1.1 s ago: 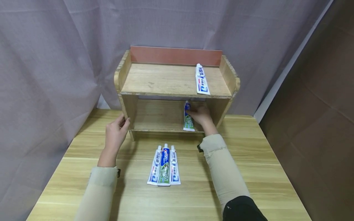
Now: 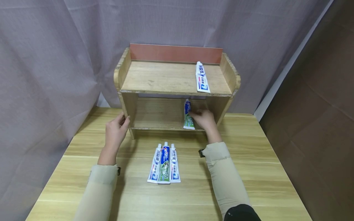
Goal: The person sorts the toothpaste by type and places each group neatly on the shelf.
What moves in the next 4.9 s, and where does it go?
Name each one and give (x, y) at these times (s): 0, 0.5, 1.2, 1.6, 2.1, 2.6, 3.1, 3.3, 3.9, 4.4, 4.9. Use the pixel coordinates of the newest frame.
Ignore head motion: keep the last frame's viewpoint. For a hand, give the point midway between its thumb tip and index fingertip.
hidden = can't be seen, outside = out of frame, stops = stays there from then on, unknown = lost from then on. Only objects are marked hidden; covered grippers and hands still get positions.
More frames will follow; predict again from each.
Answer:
right hand: (199, 112) (200, 115) (199, 124) (198, 128) (196, 131) (193, 137) (190, 140) (187, 144) (182, 151) (179, 154) (179, 155)

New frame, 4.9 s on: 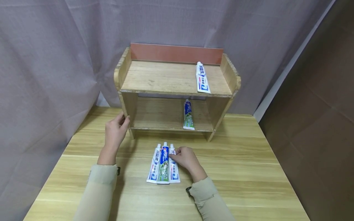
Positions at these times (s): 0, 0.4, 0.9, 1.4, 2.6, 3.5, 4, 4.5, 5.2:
white toothpaste tube: (174, 164) (174, 164) (175, 163) (176, 163) (177, 162) (177, 159) (178, 158) (178, 156) (177, 148)
right hand: (178, 156) (179, 156) (181, 156) (181, 155) (182, 152) (183, 149) (183, 148) (184, 147) (183, 139)

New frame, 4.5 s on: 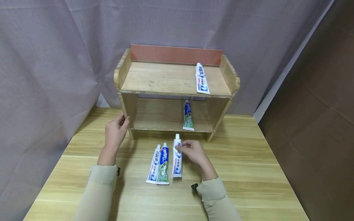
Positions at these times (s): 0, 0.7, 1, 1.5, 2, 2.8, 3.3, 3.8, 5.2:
white toothpaste tube: (178, 157) (177, 149) (176, 147) (176, 146) (176, 143) (177, 131) (177, 114) (180, 91) (178, 79)
right hand: (184, 147) (183, 139) (183, 138) (183, 136) (183, 133) (184, 122) (184, 105) (187, 82) (185, 71)

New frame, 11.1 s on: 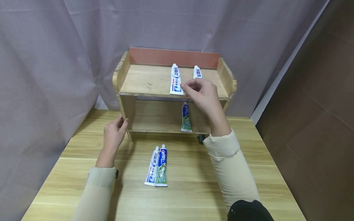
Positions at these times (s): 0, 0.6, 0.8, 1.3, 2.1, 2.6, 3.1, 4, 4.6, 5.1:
right hand: (189, 87) (188, 101) (189, 104) (190, 116) (182, 143) (179, 151) (177, 155) (171, 162) stops

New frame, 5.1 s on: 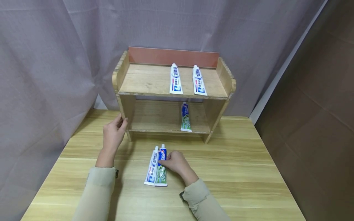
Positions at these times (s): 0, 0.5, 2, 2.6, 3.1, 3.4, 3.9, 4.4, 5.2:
blue and green toothpaste tube: (161, 166) (161, 166) (163, 165) (164, 165) (164, 164) (164, 163) (164, 161) stops
right hand: (170, 163) (170, 164) (172, 163) (172, 163) (171, 161) (171, 160) (171, 159) (171, 158) (170, 155)

